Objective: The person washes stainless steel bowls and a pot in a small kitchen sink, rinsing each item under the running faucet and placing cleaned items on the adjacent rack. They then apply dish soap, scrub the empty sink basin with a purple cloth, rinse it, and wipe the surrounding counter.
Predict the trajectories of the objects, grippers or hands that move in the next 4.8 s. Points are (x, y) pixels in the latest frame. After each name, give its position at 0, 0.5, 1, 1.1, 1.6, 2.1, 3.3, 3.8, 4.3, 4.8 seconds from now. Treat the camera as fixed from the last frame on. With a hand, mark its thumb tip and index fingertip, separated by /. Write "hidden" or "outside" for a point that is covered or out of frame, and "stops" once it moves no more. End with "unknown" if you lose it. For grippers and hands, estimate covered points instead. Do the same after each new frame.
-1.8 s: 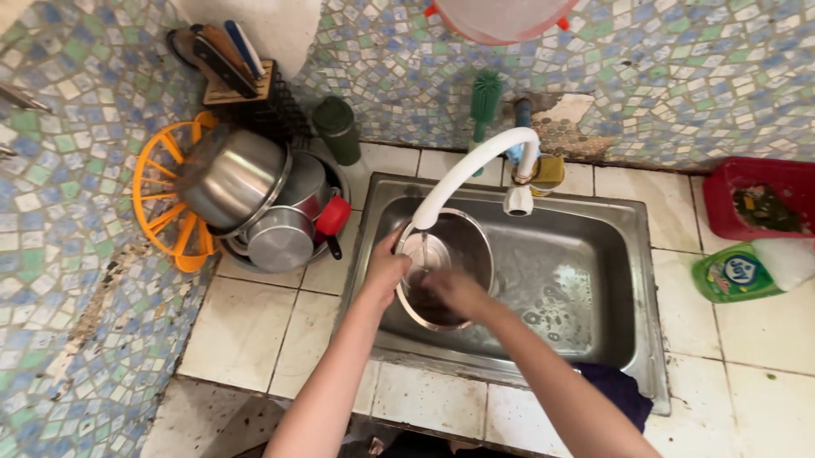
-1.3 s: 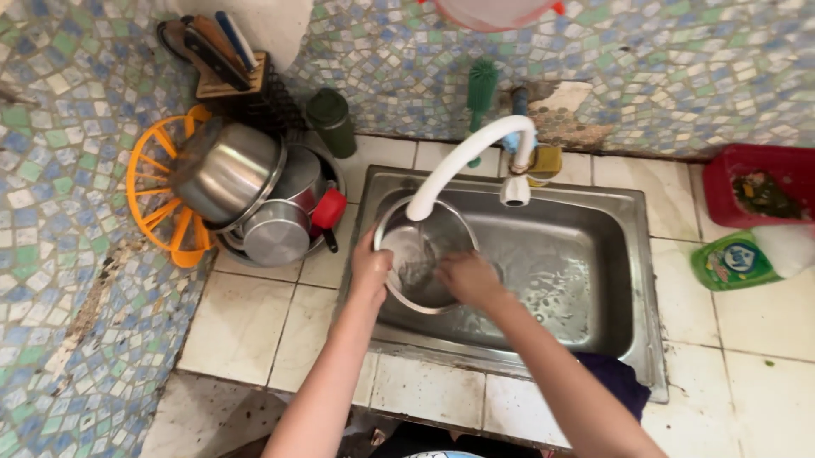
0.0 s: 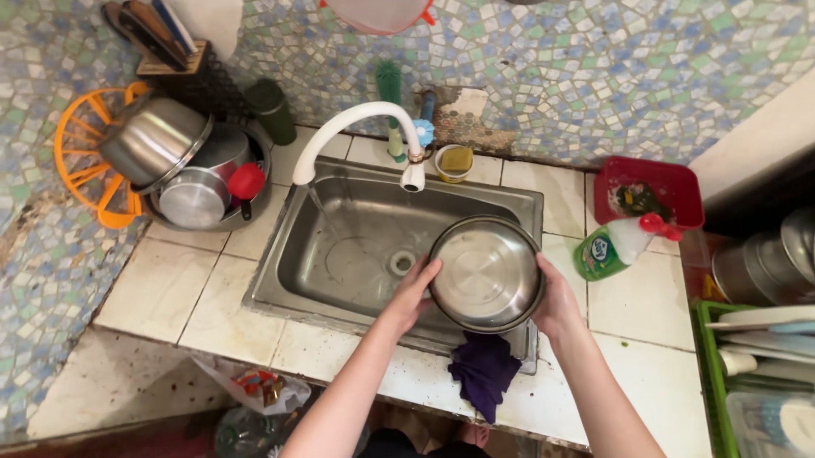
stainless steel pot: (485, 274) (435, 141) (143, 112) (139, 125) (167, 126) (150, 129) stops
purple cloth: (484, 371) (484, 371) hidden hidden hidden hidden (365, 277) (332, 253) (347, 227) (355, 236)
left hand: (436, 262)/(434, 254) (318, 163)/(316, 131) (26, 94)/(73, 128) (33, 104)/(69, 133) (83, 109)/(105, 145) (51, 130)/(75, 143) (346, 278)/(344, 247) (322, 231)/(312, 209) (343, 238)/(342, 224) (322, 233)/(330, 228)
right hand: (541, 255)/(519, 257) (506, 155)/(517, 114) (121, 60)/(176, 90) (113, 71)/(169, 99) (136, 70)/(189, 108) (183, 72)/(208, 78) (359, 259)/(366, 257) (318, 209)/(333, 211) (330, 196)/(332, 187) (362, 214)/(352, 213)

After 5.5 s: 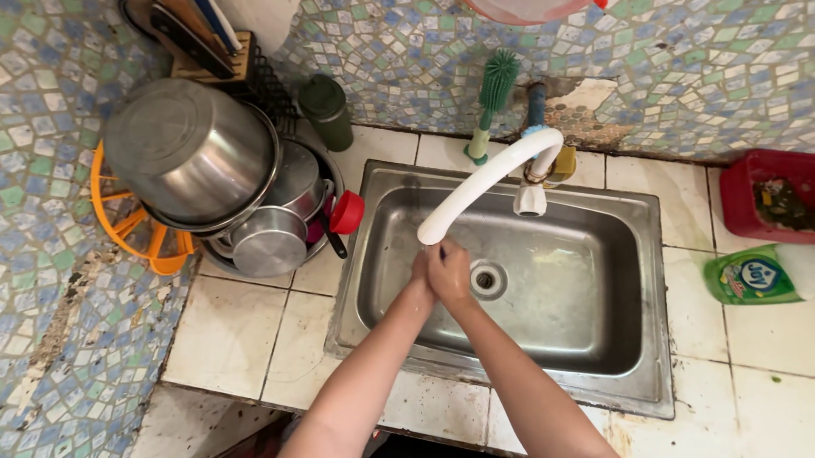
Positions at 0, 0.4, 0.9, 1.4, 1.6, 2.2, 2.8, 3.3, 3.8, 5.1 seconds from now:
purple cloth: (441, 253) (468, 275) (727, 378) (808, 411) (798, 402) outside (701, 281) (684, 230) (636, 212) (614, 258)
green dish soap bottle with red cap: (767, 275) (767, 275) (767, 275) (812, 239) outside outside (562, 312) (514, 342) (546, 336) (680, 138)
left hand: (433, 239)/(446, 245) (451, 253)/(462, 261) (639, 300)/(610, 311) outside outside outside (602, 324)/(592, 286) (544, 355)/(535, 317) (578, 342)/(558, 310) (567, 234)/(560, 222)
right hand: (428, 241)/(432, 248) (503, 244)/(482, 263) outside/(784, 355) outside (801, 354)/outside outside (674, 248)/(687, 224) (719, 187)/(729, 171) (623, 167)/(627, 146) (625, 216)/(622, 200)

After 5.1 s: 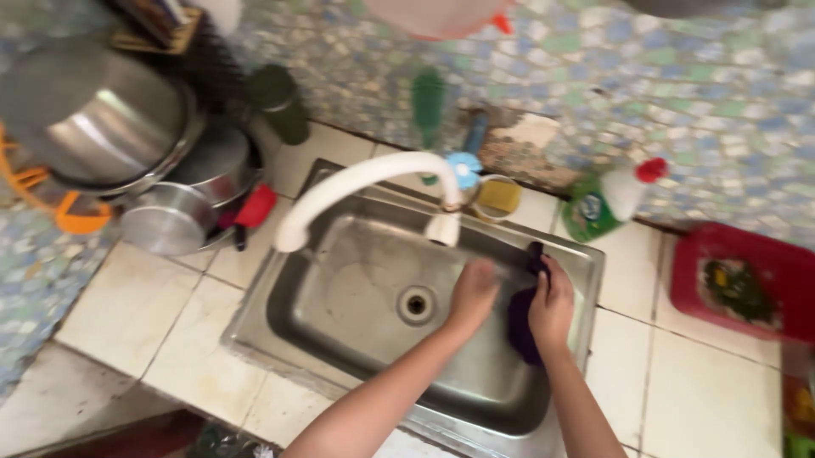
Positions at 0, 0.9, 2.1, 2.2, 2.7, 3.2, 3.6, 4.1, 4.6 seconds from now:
purple cloth: (526, 316) (261, 284) (146, 296) (159, 302) (268, 317) (351, 297) (359, 287) (347, 295) (372, 268)
left hand: (492, 281)/(488, 267) (180, 360)/(179, 350) (82, 386)/(62, 375) (81, 376)/(61, 369) (266, 370)/(255, 358) (342, 291)/(329, 265) (352, 268)/(352, 258) (338, 282)/(342, 244) (371, 285)/(368, 260)
right hand: (544, 274)/(545, 257) (250, 264)/(246, 247) (114, 352)/(99, 362) (134, 367)/(136, 365) (271, 363)/(280, 367) (351, 287)/(332, 270) (356, 292)/(359, 269) (336, 259)/(353, 263) (383, 252)/(364, 253)

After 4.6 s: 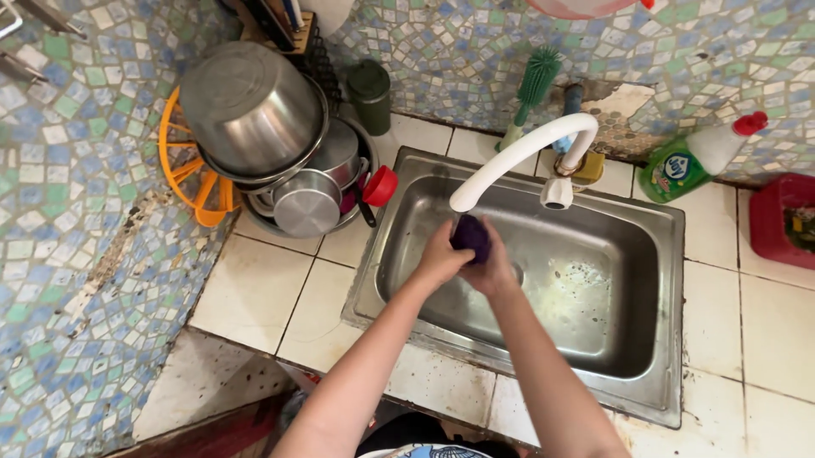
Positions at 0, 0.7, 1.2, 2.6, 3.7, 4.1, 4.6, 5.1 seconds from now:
purple cloth: (470, 238) (483, 248) (435, 272) (218, 314) (552, 352) outside outside (755, 362)
left hand: (470, 253)/(463, 231) (470, 238)/(482, 243) (414, 242)/(416, 248) (205, 327)/(179, 315) (547, 351)/(537, 337) outside (803, 417)/(790, 373) (511, 338)/(505, 320)
right hand: (482, 220)/(460, 225) (477, 226)/(473, 238) (420, 280)/(437, 257) (263, 319)/(238, 323) (572, 361)/(565, 362) outside outside (740, 368)/(770, 338)

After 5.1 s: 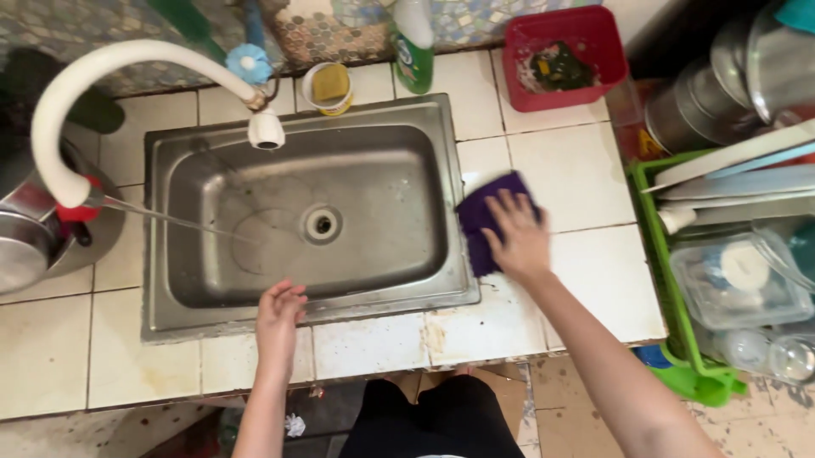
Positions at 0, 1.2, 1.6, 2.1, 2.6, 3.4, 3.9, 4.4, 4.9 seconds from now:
purple cloth: (494, 220) (219, 242) (205, 254) (218, 227) (218, 232) (307, 238) (560, 261) (510, 288) (339, 281)
left hand: (292, 297)/(288, 282) (207, 232)/(214, 218) (190, 237)/(207, 227) (227, 241)/(213, 222) (218, 213)/(240, 217) (297, 215)/(309, 213) (392, 245)/(385, 226) (338, 277)/(330, 256) (300, 265)/(291, 243)
right hand: (486, 230)/(498, 194) (181, 237)/(174, 211) (179, 229)/(195, 228) (215, 203)/(236, 197) (170, 232)/(187, 227) (287, 255)/(288, 215) (557, 286)/(582, 251) (484, 332)/(488, 277) (337, 293)/(337, 266)

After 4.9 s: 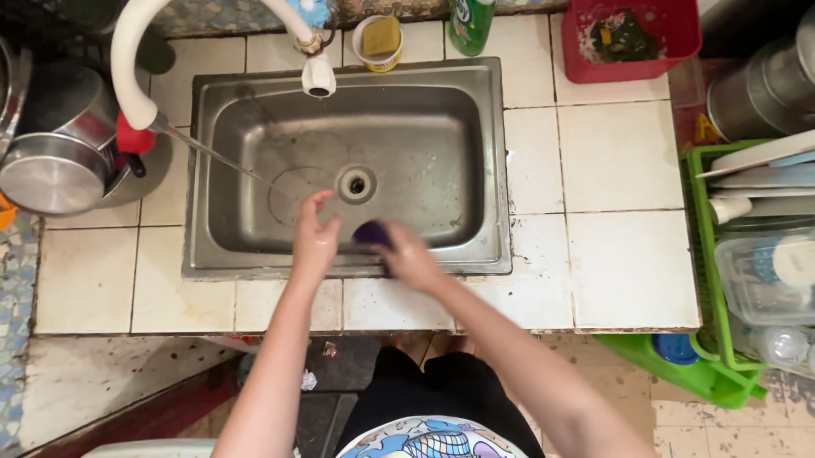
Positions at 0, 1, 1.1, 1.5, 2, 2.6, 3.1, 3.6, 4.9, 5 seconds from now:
purple cloth: (374, 237) (253, 301) (227, 294) (327, 275) (409, 272) (171, 277) (263, 275) (483, 255) (575, 127) (540, 115)
left hand: (338, 217)/(331, 193) (168, 294)/(155, 281) (166, 292)/(153, 278) (223, 263)/(219, 249) (174, 304)/(168, 292) (98, 352)/(91, 343) (194, 264)/(192, 251) (330, 221)/(334, 209) (349, 223)/(352, 219) (348, 222)/(351, 218)
right hand: (372, 249)/(374, 222) (259, 354)/(218, 331) (216, 345)/(190, 314) (337, 301)/(326, 263) (409, 326)/(381, 304) (145, 312)/(130, 286) (264, 296)/(242, 274) (478, 278)/(471, 255) (555, 135)/(593, 109) (523, 122)/(552, 92)

